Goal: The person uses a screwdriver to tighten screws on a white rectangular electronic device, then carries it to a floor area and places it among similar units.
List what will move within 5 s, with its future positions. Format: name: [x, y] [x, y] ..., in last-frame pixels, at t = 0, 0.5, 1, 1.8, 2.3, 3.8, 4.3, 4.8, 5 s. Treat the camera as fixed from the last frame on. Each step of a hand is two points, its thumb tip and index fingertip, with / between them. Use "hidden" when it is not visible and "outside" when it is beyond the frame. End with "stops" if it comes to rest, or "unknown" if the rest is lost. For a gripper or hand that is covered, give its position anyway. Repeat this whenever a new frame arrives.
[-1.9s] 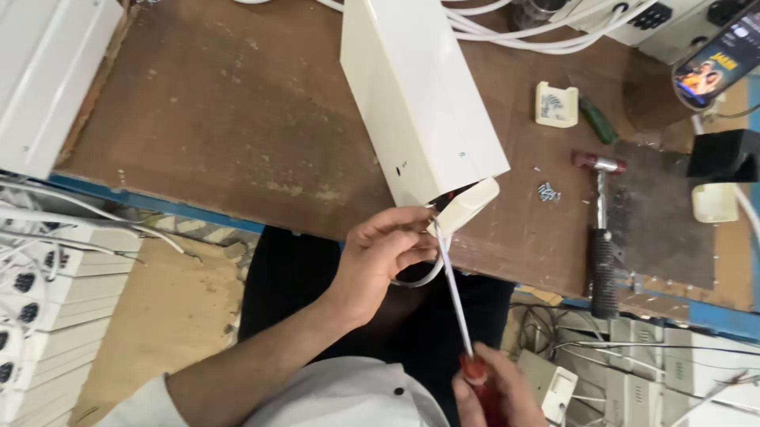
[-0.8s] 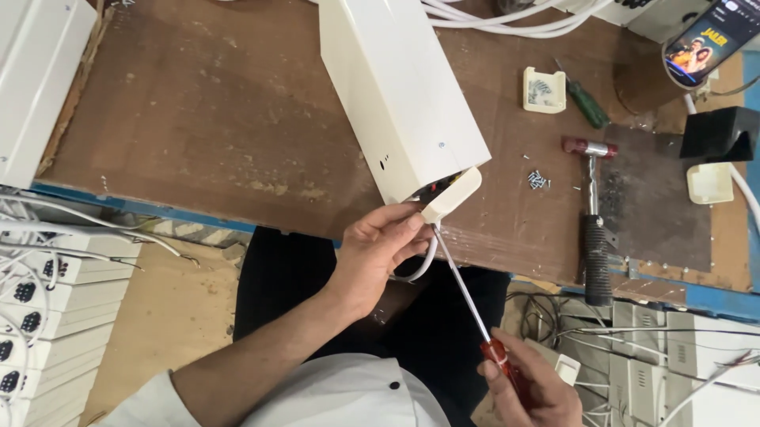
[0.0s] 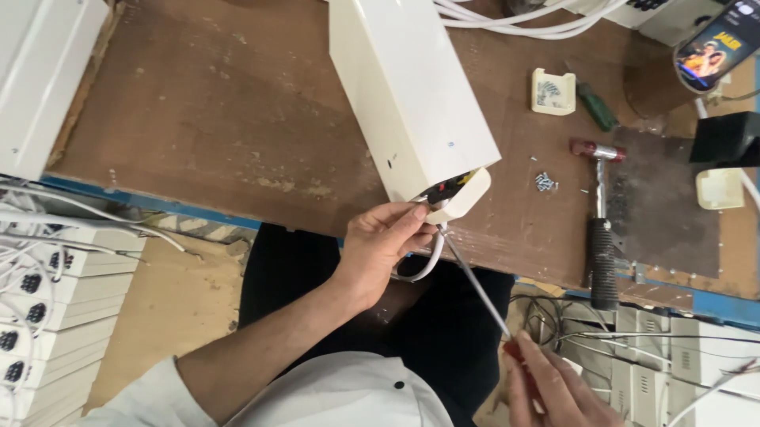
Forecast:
red-handled screwdriver: [503, 329] [499, 334] [508, 320] [510, 322] [499, 317] [481, 329] [501, 324] [488, 323] [504, 321]
cream plastic end cover: [463, 197] [460, 197] [460, 193] [459, 194] [453, 193] [446, 191] [452, 193] stops
right hand: [510, 359]/[526, 335] [523, 374]/[520, 342] [512, 351]/[537, 318] [514, 348]/[530, 319] [505, 347]/[527, 322] [534, 361]/[495, 339] [507, 354]/[518, 333] [502, 351]/[500, 329] [510, 349]/[531, 325]

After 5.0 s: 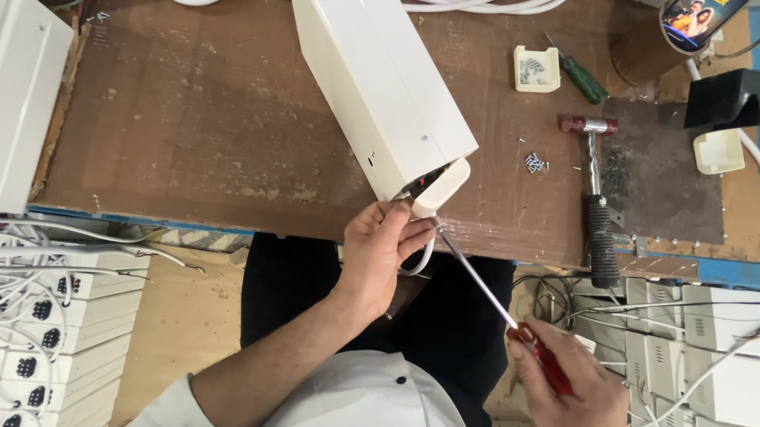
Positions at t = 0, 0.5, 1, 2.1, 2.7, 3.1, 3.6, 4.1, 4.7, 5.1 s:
red-handled screwdriver: [506, 317] [494, 316] [497, 309] [559, 322] [430, 282] [423, 272] [413, 276] [432, 271] [436, 276] [459, 285]
cream plastic end cover: [442, 187] [445, 187] [447, 186] [448, 188] [476, 191] [480, 195] [478, 198] [469, 198] [458, 195] [448, 197]
left hand: [403, 204]/[413, 209] [406, 204]/[418, 206] [412, 203]/[422, 206] [405, 221]/[417, 204] [395, 224]/[428, 205] [428, 238]/[442, 210] [425, 234]/[445, 216] [419, 231]/[444, 216] [409, 213]/[432, 217] [401, 213]/[432, 212]
right hand: [514, 346]/[534, 319] [504, 344]/[514, 319] [515, 333]/[507, 316] [510, 334]/[502, 334] [398, 290]/[390, 289] [381, 294]/[379, 283] [376, 297]/[374, 291] [385, 293]/[384, 283] [413, 293]/[411, 287] [414, 304]/[415, 289]

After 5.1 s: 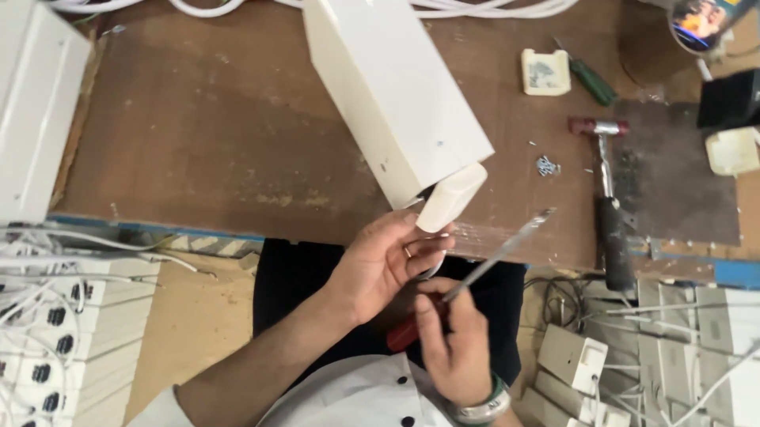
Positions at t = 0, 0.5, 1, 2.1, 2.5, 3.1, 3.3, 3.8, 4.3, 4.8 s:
red-handled screwdriver: [463, 285] [425, 259] [322, 262] [364, 292] [352, 272] [358, 277] [356, 282] [330, 259] [354, 273] [353, 266]
cream plastic end cover: [451, 197] [455, 188] [463, 193] [469, 193] [464, 194] [467, 196] [466, 197] [457, 195] [473, 193] [469, 196]
left hand: [406, 213]/[435, 213] [392, 255]/[422, 244] [330, 271]/[344, 254] [363, 296]/[382, 261] [352, 283]/[368, 249] [356, 284]/[374, 252] [359, 292]/[376, 264] [338, 276]/[348, 243] [358, 280]/[371, 247] [354, 283]/[370, 250]
right hand: [418, 303]/[420, 289] [398, 275]/[400, 253] [420, 205]/[475, 170] [434, 207]/[462, 185] [431, 213]/[463, 182] [434, 212]/[460, 187] [434, 214]/[460, 189] [426, 213]/[454, 180] [436, 211]/[460, 189] [434, 213]/[458, 192]

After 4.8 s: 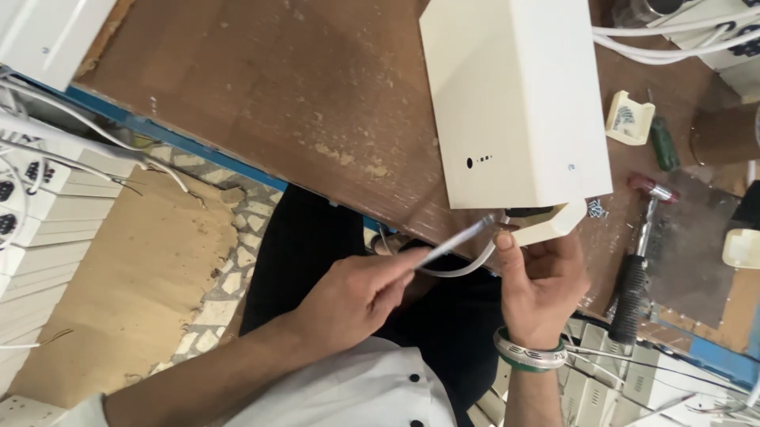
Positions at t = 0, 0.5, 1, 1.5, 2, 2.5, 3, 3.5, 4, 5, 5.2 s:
red-handled screwdriver: [407, 270] [410, 286] [409, 281] [407, 290] [506, 302] [541, 324] [552, 353] [577, 360] [592, 364] [629, 386] [645, 388]
cream plastic end cover: [550, 225] [550, 224] [539, 216] [555, 198] [555, 198] [564, 184] [552, 181] [551, 180] [559, 191] [578, 212] [576, 212]
small metal screw: hidden hidden hidden hidden hidden hidden [523, 209] [520, 212] [526, 220] [558, 243] [563, 244]
left hand: [404, 289]/[431, 257] [408, 289]/[432, 261] [406, 301]/[432, 276] [412, 301]/[427, 282] [537, 295]/[536, 277] [522, 199]/[530, 194] [505, 196]/[519, 202] [500, 199]/[514, 197] [508, 201]/[520, 199] [527, 225]/[540, 223] [525, 226]/[536, 224]
right hand: [503, 233]/[531, 216] [505, 234]/[535, 213] [512, 234]/[530, 208] [543, 242]/[527, 220] [468, 323]/[465, 305] [526, 367]/[525, 335] [566, 413]/[563, 366] [589, 422]/[593, 364] outside/[624, 369] outside/[661, 416] outside/[669, 416]

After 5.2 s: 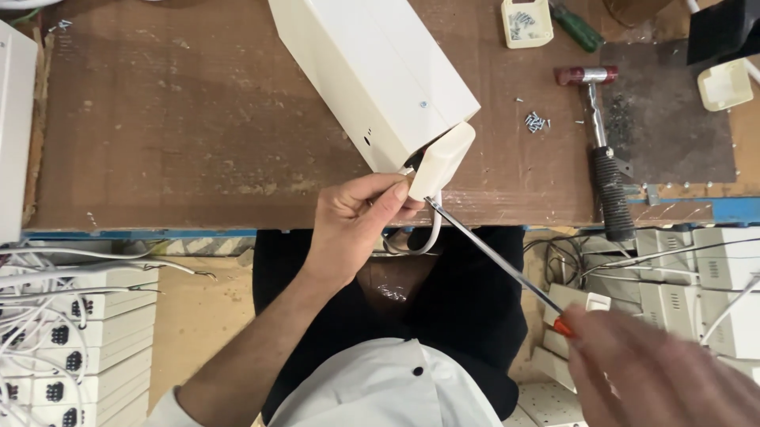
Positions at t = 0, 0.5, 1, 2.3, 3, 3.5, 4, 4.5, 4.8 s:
red-handled screwdriver: [550, 304] [548, 300] [542, 286] [540, 287] [543, 288] [542, 287] [545, 285] [544, 286] [533, 293]
right hand: [575, 360]/[574, 324] [575, 334]/[593, 310] [564, 328]/[594, 287] [560, 324]/[577, 283] [577, 323]/[570, 299] [555, 310]/[583, 291] [557, 320]/[587, 289] [551, 310]/[575, 285] [541, 330]/[560, 293]

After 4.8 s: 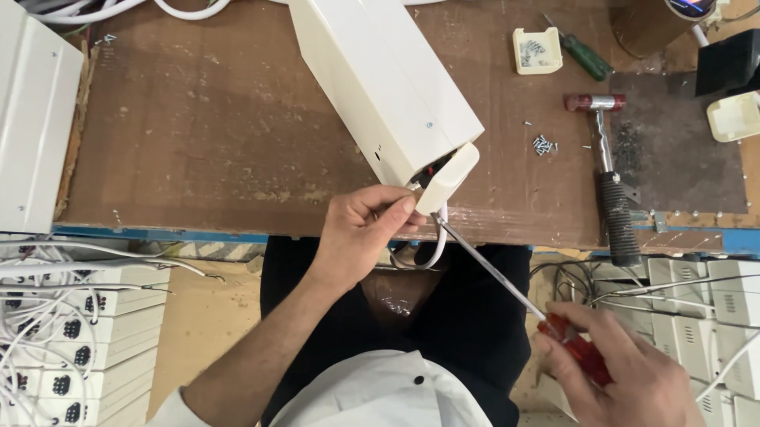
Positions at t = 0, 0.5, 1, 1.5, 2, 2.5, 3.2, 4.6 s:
red-handled screwdriver: [534, 311] [533, 318] [527, 322] [549, 308] [543, 303] [521, 294] [508, 274] [508, 269]
cream plastic end cover: [448, 179] [449, 177] [447, 161] [447, 161] [447, 161] [415, 146] [399, 137] [405, 146]
small metal screw: [436, 216] [431, 215] [453, 188] [474, 160] [496, 133] stops
left hand: [408, 205]/[420, 198] [404, 201]/[419, 197] [430, 225]/[447, 219] [477, 195]/[491, 204] [422, 221]/[443, 210] [405, 177]/[422, 170] [396, 180]/[413, 173] [401, 181]/[417, 174]
right hand: [541, 348]/[561, 312] [545, 353]/[565, 320] [544, 362]/[556, 332] [552, 341]/[564, 327] [549, 345]/[563, 315] [536, 333]/[545, 301] [519, 305]/[532, 270] [515, 291]/[529, 261]

